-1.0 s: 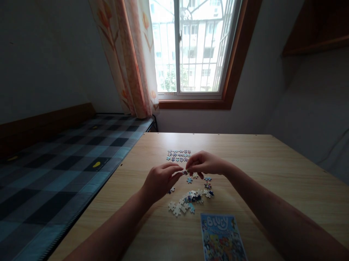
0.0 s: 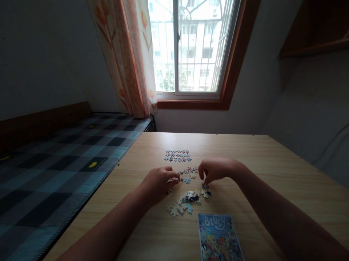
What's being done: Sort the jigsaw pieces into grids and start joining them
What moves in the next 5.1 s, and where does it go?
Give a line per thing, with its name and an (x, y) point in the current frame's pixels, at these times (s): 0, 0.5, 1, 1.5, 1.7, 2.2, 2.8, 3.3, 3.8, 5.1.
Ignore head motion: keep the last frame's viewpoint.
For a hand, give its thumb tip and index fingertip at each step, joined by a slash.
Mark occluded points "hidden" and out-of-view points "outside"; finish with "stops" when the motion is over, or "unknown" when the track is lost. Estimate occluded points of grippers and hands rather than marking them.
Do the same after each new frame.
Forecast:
dark patterned jigsaw piece: hidden hidden hidden hidden hidden (205, 182) (204, 182) (179, 161) (163, 166) (166, 164)
navy and white jigsaw piece: (206, 185) (205, 183) (207, 171) hidden hidden hidden hidden hidden (207, 171) (207, 171)
left hand: (177, 181)/(179, 181) (177, 179)/(178, 177) (174, 174)/(175, 174) (165, 168)/(167, 169) (165, 168)/(167, 169) (166, 168)/(168, 169) (166, 170)/(168, 171) (176, 167)/(176, 162) (163, 165)/(166, 164) (163, 165)/(166, 165)
right hand: (208, 185)/(203, 181) (208, 186)/(206, 185) (213, 171)/(209, 172) (211, 189)/(204, 184) (211, 189)/(205, 186) (210, 186)/(203, 179) (208, 187)/(208, 184) (178, 164)/(183, 164) (197, 145)/(202, 152) (217, 145)/(216, 152)

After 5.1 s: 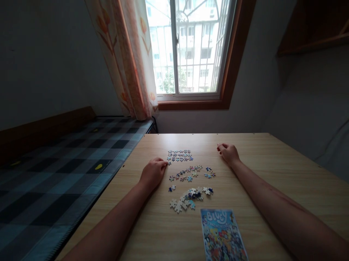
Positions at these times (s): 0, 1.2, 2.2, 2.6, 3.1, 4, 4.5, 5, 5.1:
light blue jigsaw piece: hidden hidden hidden (176, 204) (176, 202) (179, 187) stops
left hand: (166, 165)/(169, 165) (194, 187)/(195, 172) (186, 178)/(193, 183) (182, 188)/(187, 182) (171, 206)/(176, 202) (174, 192)/(177, 192) (176, 206)/(174, 204) (172, 203)/(172, 203) (171, 202)/(172, 202)
right hand: (217, 144)/(217, 150) (204, 178)/(196, 167) (207, 183)/(196, 173) (208, 183)/(197, 173) (210, 172)/(202, 167) stops

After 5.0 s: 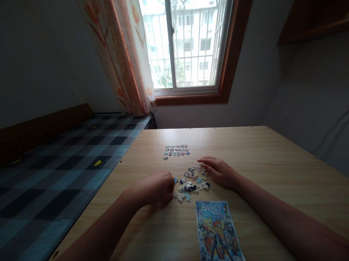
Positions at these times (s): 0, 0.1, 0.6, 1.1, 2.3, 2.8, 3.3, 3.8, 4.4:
grey-blue jigsaw piece: hidden hidden hidden (180, 197) (175, 183) (167, 171) stops
left hand: (167, 197)/(168, 197) (167, 195)/(168, 196) (166, 191)/(170, 191) (160, 193)/(158, 194) (172, 184)/(172, 187) (164, 173)/(162, 176) (166, 167)/(169, 164) (161, 161)/(165, 160) (162, 161)/(164, 162)

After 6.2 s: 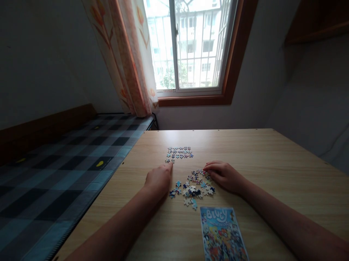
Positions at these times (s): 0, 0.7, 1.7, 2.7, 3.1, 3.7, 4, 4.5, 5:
blue patterned jigsaw piece: hidden (187, 202) (187, 200) hidden hidden (180, 199) stops
pale turquoise jigsaw piece: (194, 205) (194, 205) (194, 205) (191, 206) (185, 206) (178, 172) (179, 170) (178, 164) (177, 160)
left hand: (166, 171)/(172, 164) (167, 171)/(172, 164) (187, 204)/(185, 205) (186, 208)/(193, 212) (181, 211)/(187, 213) (174, 173)/(175, 175) (175, 168)/(176, 168) (172, 176)/(178, 167) (174, 171)/(178, 164)

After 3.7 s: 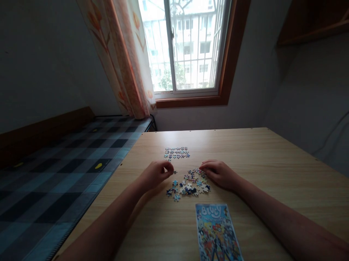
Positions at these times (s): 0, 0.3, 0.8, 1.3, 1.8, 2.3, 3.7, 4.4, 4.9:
pale turquoise jigsaw piece: (174, 172) (175, 170) (175, 165) (175, 161) stops
left hand: (171, 173)/(172, 174) (172, 168)/(174, 168) (169, 176)/(175, 167) (171, 171)/(175, 164) (171, 170)/(175, 163) (173, 168)/(177, 162) (177, 170)/(177, 170) (158, 154)/(158, 164) (156, 153)/(155, 164)
right hand: (204, 170)/(199, 172) (205, 170)/(199, 171) (204, 171)/(199, 172) (204, 171)/(199, 172) (205, 170)/(199, 172) (204, 170)/(199, 171) (205, 169)/(200, 170) (205, 168)/(199, 167) (182, 172)/(180, 174)

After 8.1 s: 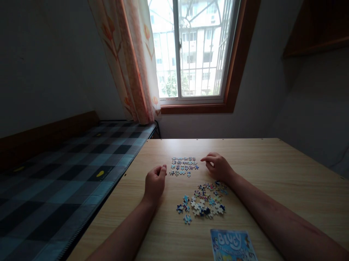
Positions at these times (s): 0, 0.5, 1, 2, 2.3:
right hand: (208, 162)/(200, 162) (206, 168)/(196, 167) (205, 169)/(194, 168) (200, 169)/(192, 165) (191, 172)/(185, 168)

